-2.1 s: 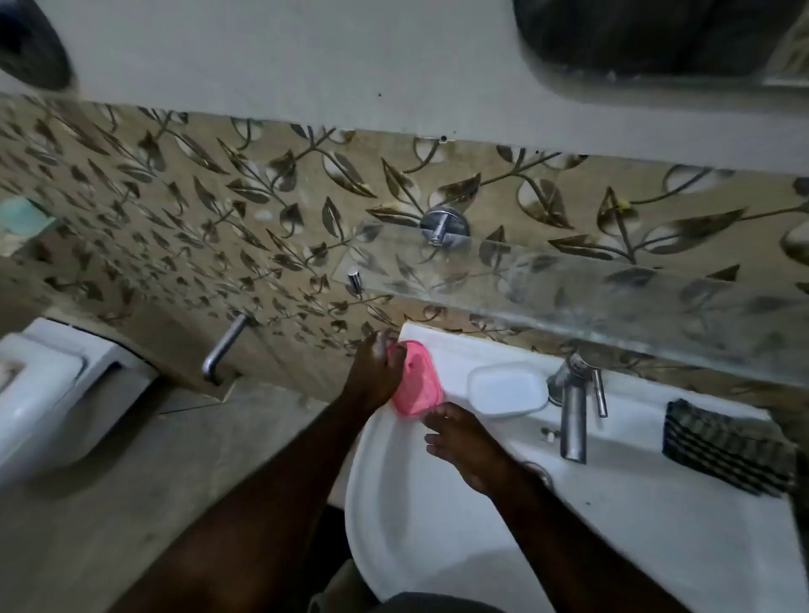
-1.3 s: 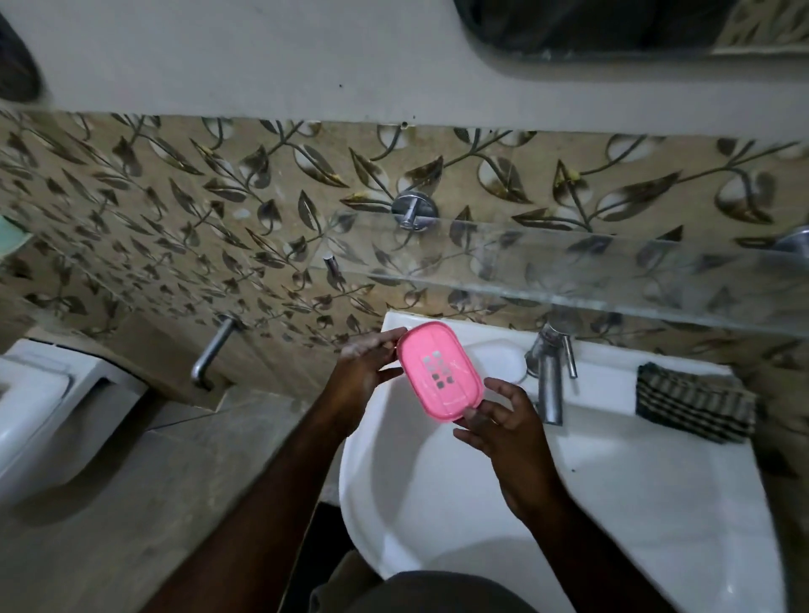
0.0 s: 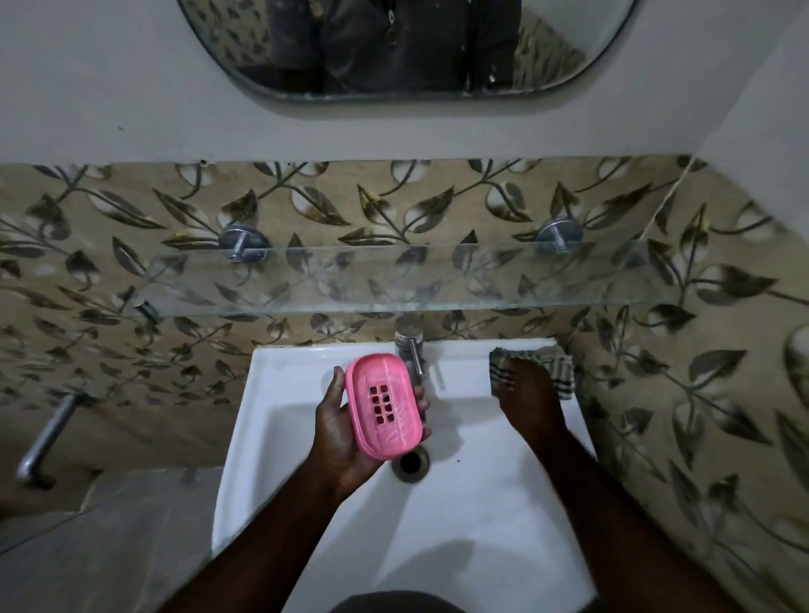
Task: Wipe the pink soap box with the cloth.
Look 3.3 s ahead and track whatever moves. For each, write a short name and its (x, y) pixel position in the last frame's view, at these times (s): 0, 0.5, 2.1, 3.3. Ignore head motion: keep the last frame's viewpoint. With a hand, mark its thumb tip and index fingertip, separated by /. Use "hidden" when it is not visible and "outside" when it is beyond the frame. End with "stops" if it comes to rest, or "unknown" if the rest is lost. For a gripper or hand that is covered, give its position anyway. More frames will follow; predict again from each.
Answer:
pink soap box: (383, 404) (371, 403) (293, 409) hidden
checkered cloth: (536, 369) (510, 376) (288, 469) (264, 468)
left hand: (341, 368)/(409, 379) (327, 365)/(399, 376) (249, 362)/(327, 380) unknown
right hand: (503, 381)/(505, 376) (512, 376)/(510, 373) (279, 427)/(281, 419) (261, 406)/(253, 413)

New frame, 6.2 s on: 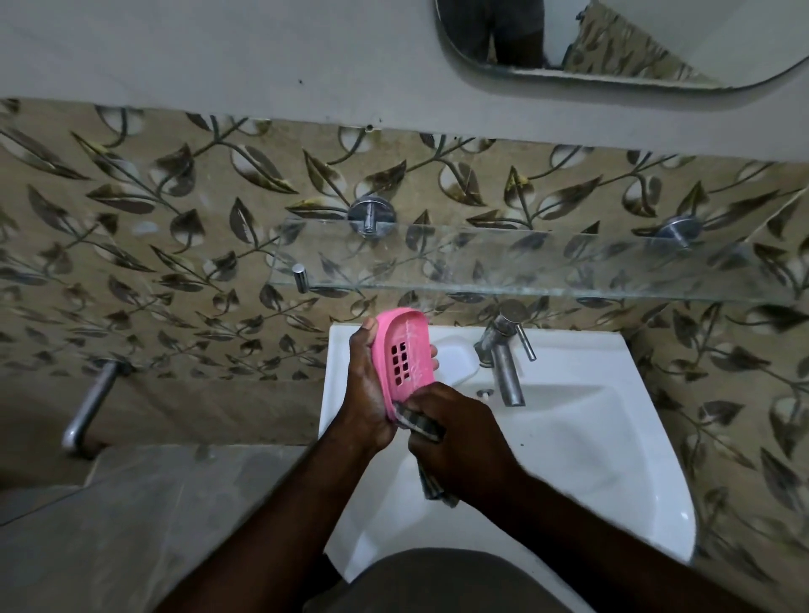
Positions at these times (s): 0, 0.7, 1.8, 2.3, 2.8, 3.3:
checkered cloth: (425, 442) (417, 461) (417, 400) (417, 423) (424, 457) (426, 457)
right hand: (413, 437)/(401, 414) (395, 392)/(401, 391) (397, 321)/(398, 340) (399, 353)/(399, 362) (400, 393)/(403, 393) (406, 413)/(411, 402)

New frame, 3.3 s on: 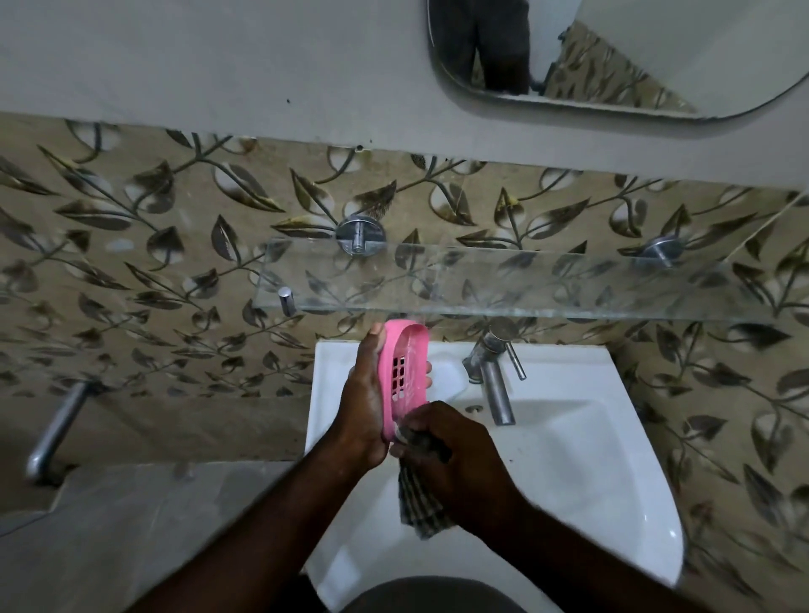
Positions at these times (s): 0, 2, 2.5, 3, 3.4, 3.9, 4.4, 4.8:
pink soap box: (403, 377) hidden (389, 374) (383, 379) (389, 374) (381, 380) (388, 386) (394, 384)
checkered cloth: (418, 487) (413, 474) (400, 476) (394, 468) (397, 472) (422, 456) (403, 475) (409, 466)
right hand: (397, 440)/(402, 429) (398, 384)/(388, 401) (393, 395)/(386, 403) (391, 406)/(386, 408) (399, 395)/(390, 398) (401, 375)/(390, 396) (393, 414)/(392, 405) (403, 420)/(400, 402)

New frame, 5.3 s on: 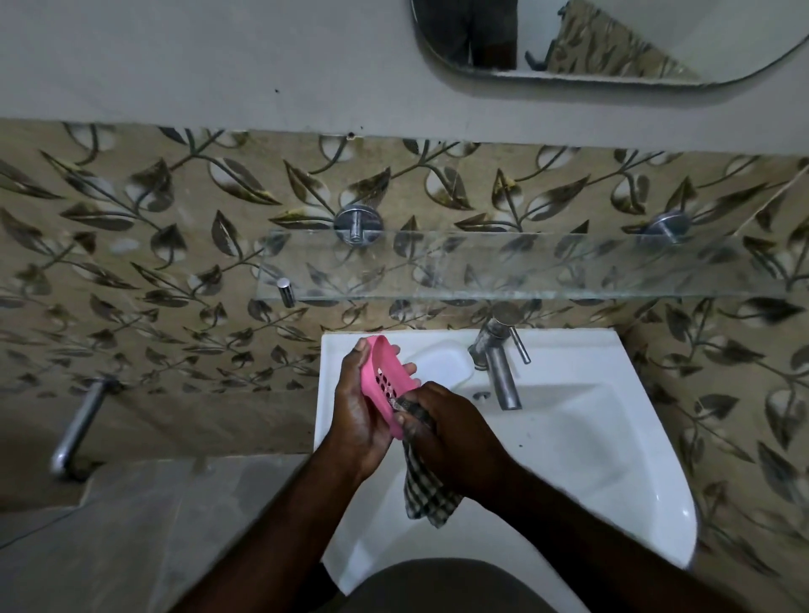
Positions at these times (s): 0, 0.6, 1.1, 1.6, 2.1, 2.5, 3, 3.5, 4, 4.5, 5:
pink soap box: (388, 384) (386, 384) (383, 374) (373, 365) (390, 365) (391, 368) (390, 375) (381, 362) (379, 366) (387, 374) (397, 378)
checkered cloth: (423, 474) (413, 470) (408, 460) (385, 447) (403, 461) (423, 458) (427, 466) (405, 461) (443, 424) (463, 405) (425, 405)
left hand: (367, 342)/(403, 352) (381, 340)/(406, 356) (379, 340)/(406, 350) (377, 337)/(396, 349) (377, 329)/(412, 335) (354, 327)/(409, 346) (366, 329)/(413, 353) (358, 325)/(405, 344) (343, 332)/(397, 341) (354, 339)/(410, 346) (367, 341)/(431, 354)
right hand: (397, 412)/(394, 403) (392, 401)/(393, 406) (390, 388)/(391, 391) (376, 376)/(375, 378) (394, 400)/(396, 390) (399, 410)/(400, 393) (402, 422)/(400, 412) (382, 409)/(381, 396) (429, 390)/(420, 363) (454, 365)/(452, 351) (422, 392)/(429, 355)

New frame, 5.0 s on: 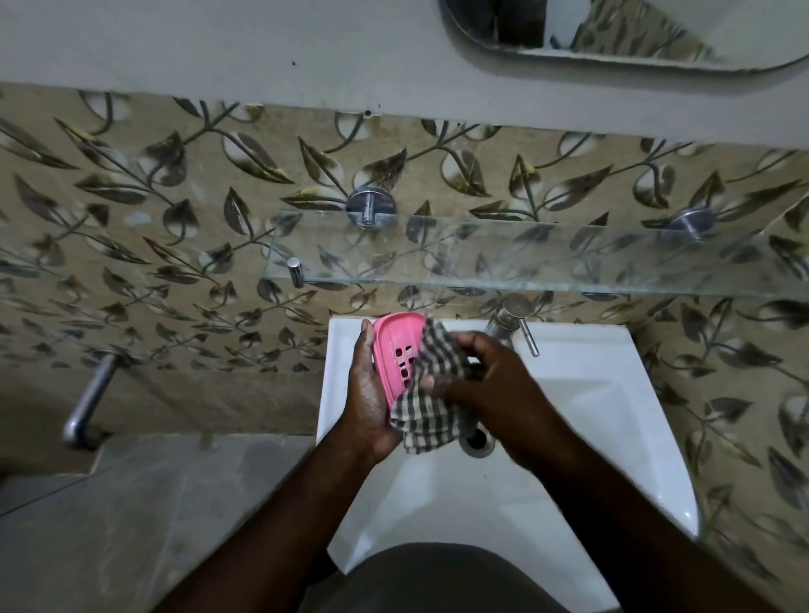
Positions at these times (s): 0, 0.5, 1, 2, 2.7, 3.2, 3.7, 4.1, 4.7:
pink soap box: (403, 364) (411, 351) (409, 365) (418, 356) (402, 353) (411, 362) (421, 371) (417, 362) (414, 358)
checkered cloth: (431, 392) (420, 424) (435, 451) (434, 428) (491, 402) (428, 379) (444, 392) (445, 440) (441, 473)
left hand: (375, 326)/(438, 342) (393, 318)/(448, 347) (387, 320)/(441, 366) (407, 318)/(448, 347) (369, 310)/(426, 323) (393, 312)/(440, 328) (412, 320)/(462, 336) (402, 315)/(446, 329) (386, 315)/(440, 329)
right hand: (428, 379)/(437, 343) (402, 368)/(396, 362) (402, 396)/(399, 399) (427, 369)/(426, 378) (496, 371)/(488, 362) (422, 354)/(414, 343) (438, 339)/(434, 328) (431, 377)/(425, 373) (413, 402)/(405, 399)

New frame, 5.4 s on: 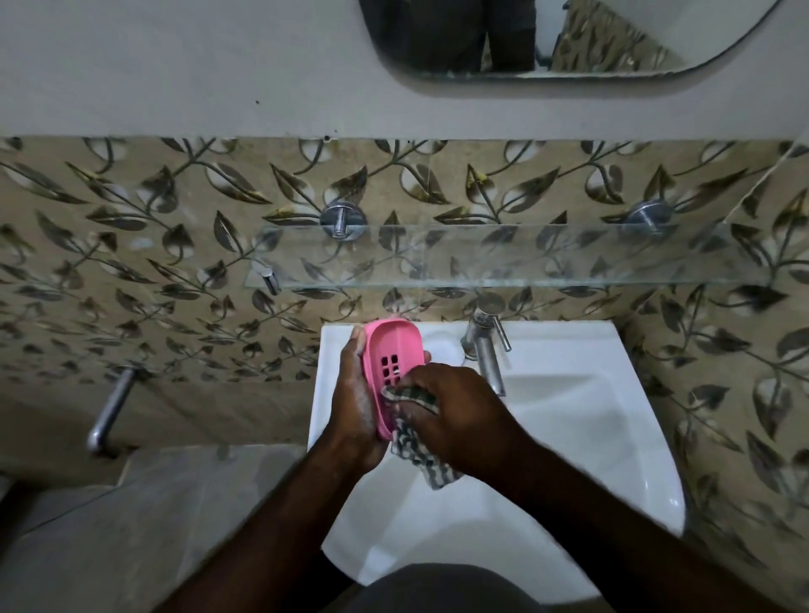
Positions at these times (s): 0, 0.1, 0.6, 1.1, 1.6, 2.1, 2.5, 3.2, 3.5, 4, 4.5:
pink soap box: (392, 372) (391, 374) (401, 359) (415, 362) (422, 368) (442, 387) (430, 372) (441, 375) (450, 391) (432, 388) (420, 394)
checkered cloth: (415, 440) (421, 420) (474, 406) (453, 457) (535, 415) (461, 382) (457, 466) (498, 416) (499, 402) (495, 419) (490, 403)
left hand: (360, 329)/(418, 344) (369, 333)/(427, 348) (380, 311)/(419, 328) (397, 324)/(415, 323) (396, 328)/(448, 328) (420, 339)/(465, 355) (405, 336)/(460, 367) (445, 333)/(466, 350) (475, 339)/(439, 361) (412, 333)/(430, 354) (372, 350)/(441, 360)
right hand: (396, 403)/(393, 393) (402, 370)/(403, 365) (468, 359)/(469, 349) (430, 401)/(439, 411) (534, 369)/(519, 366) (471, 392)/(451, 367) (434, 411)/(422, 406) (481, 368)/(478, 361) (486, 365)/(491, 349) (470, 390)/(474, 366) (473, 384)/(474, 354)

